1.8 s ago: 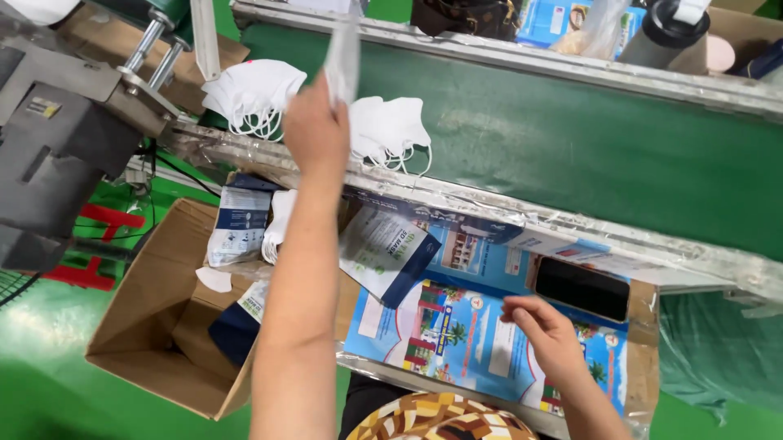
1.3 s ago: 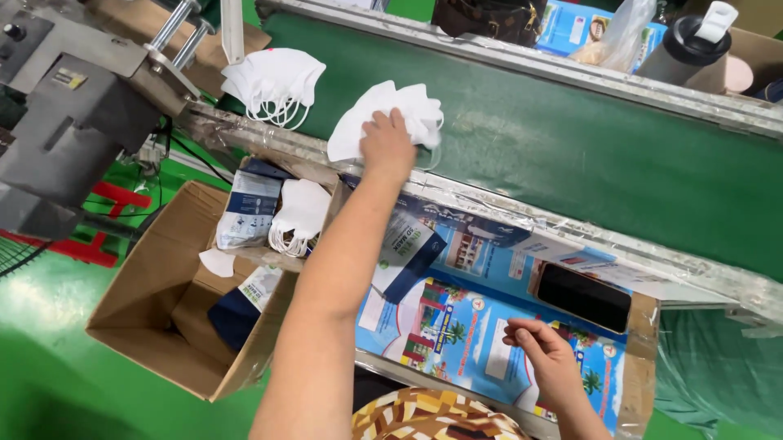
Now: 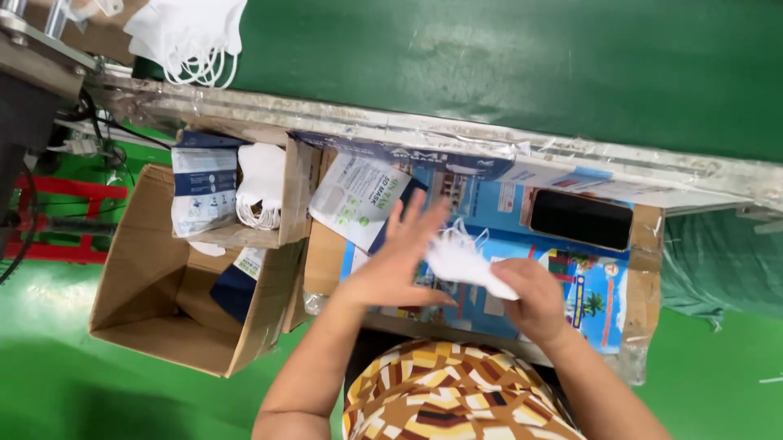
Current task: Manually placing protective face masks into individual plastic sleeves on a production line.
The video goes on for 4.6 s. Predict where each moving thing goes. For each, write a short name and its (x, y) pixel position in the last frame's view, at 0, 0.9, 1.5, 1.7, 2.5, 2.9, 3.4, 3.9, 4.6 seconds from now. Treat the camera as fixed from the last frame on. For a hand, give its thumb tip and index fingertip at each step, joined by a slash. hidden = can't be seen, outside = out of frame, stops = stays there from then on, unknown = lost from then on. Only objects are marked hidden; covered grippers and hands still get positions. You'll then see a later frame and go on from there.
stack of white face masks: (467, 264) (474, 239) (470, 247) (474, 254) (456, 257) (480, 244) hidden hidden hidden
white and navy mask pouch: (362, 199) (362, 199) (362, 199) (362, 199) (405, 222) (420, 239) (442, 290) (433, 310) (410, 329)
left hand: (433, 284)/(438, 202) (455, 263)/(478, 204) (456, 247)/(475, 219) (430, 251)/(445, 222) (445, 252)/(436, 246) (454, 254)/(450, 249) (461, 251)/(458, 254) (472, 270)/(466, 259) (473, 281)/(461, 267)
right hand: (499, 278)/(499, 262) (473, 264)/(490, 225) (463, 264)/(465, 237) (495, 268)/(486, 252) (463, 266)/(466, 239) (469, 267)/(463, 260) (474, 296)/(464, 289) (488, 270)/(486, 262) (485, 269)/(485, 263)

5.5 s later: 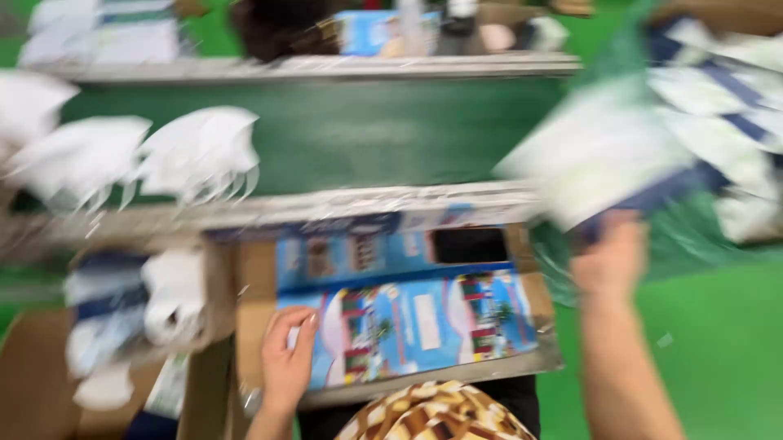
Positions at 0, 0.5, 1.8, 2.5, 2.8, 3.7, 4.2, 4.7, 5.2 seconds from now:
bundle of white and navy mask pouches: (146, 437) (146, 437) (216, 418) outside (138, 432) (363, 297) (358, 291) (332, 301) (292, 286)
left hand: (313, 323)/(312, 318) outside (195, 421)/(156, 429) outside unknown
right hand: (597, 223)/(594, 219) (367, 350)/(359, 345) (339, 363)/(311, 365) (281, 375)/(263, 357) (302, 356)/(289, 345) (392, 282)/(393, 253) (391, 270)/(397, 269) (491, 190)/(492, 201) (414, 293)/(417, 291)

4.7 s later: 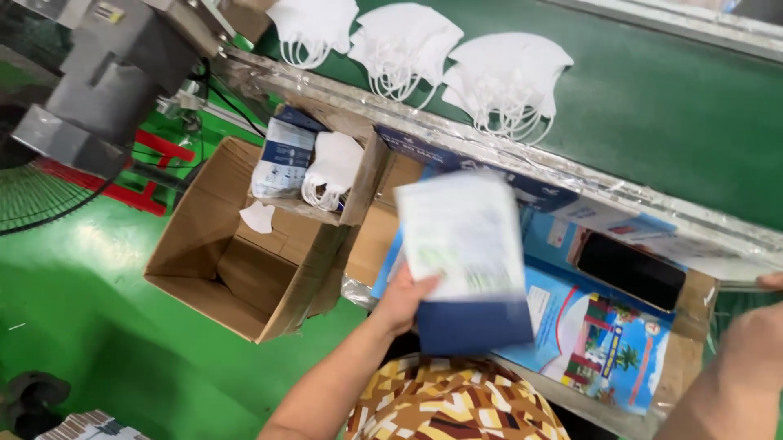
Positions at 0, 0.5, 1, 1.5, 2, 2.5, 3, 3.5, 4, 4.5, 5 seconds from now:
bundle of white and navy mask pouches: (465, 260) (437, 223) stops
stack of white face masks: (508, 76) (508, 76) (508, 76) (508, 76) (488, 79) (534, 273) (528, 296) (533, 296) (610, 329) (523, 290) (506, 282)
left hand: (446, 286)/(449, 256) (414, 264)/(393, 250) (386, 252)/(392, 250) (350, 184)/(327, 177) (522, 124)/(502, 57) (503, 270)/(512, 257) (507, 314)/(537, 268) (517, 309)/(550, 276) (466, 237)/(464, 220) (446, 231)/(443, 221) (495, 280)/(484, 273)
right hand: (734, 249)/(725, 261) (545, 298)/(549, 298) (487, 308)/(486, 289) (513, 315)/(514, 299) (511, 312)/(514, 305) (567, 309)/(575, 271) (519, 318)/(546, 286) (506, 308)/(533, 277) (568, 302)/(564, 302) (530, 324)/(520, 290) (512, 277)/(523, 270)

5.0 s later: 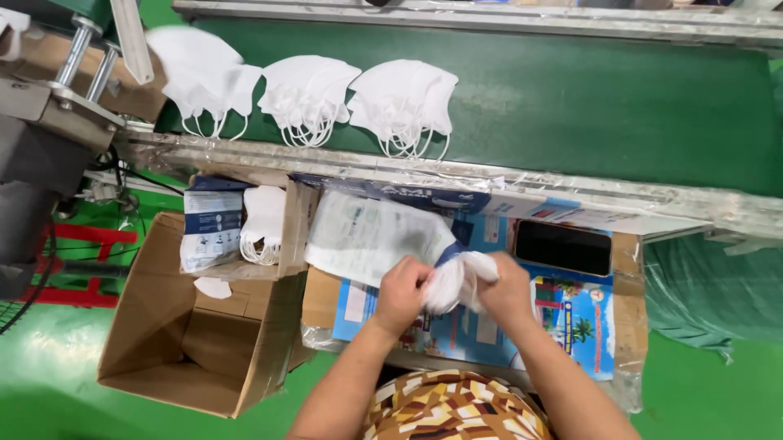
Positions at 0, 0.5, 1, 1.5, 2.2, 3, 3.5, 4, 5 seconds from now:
white and navy mask pouch: (398, 244) (435, 289) (442, 302) (456, 308) outside hidden hidden hidden hidden
stack of white face masks: (403, 99) (403, 99) (403, 99) (403, 99) (403, 99) (503, 261) (500, 290) (542, 276) (484, 284)
left hand: (444, 282)/(432, 278) (446, 265)/(439, 247) (447, 270)/(447, 270) (465, 291)/(460, 284) (414, 163)/(387, 119) (476, 279)/(472, 228) (478, 302)/(507, 262) (446, 286)/(445, 262) (462, 270)/(459, 259)
right hand: (464, 273)/(473, 263) (457, 301)/(454, 297) (460, 319)/(460, 308) (471, 298)/(471, 286) (769, 229)/(771, 202) (511, 280)/(516, 251) (480, 310)/(492, 280) (550, 282)/(549, 274) (474, 311)/(467, 295)

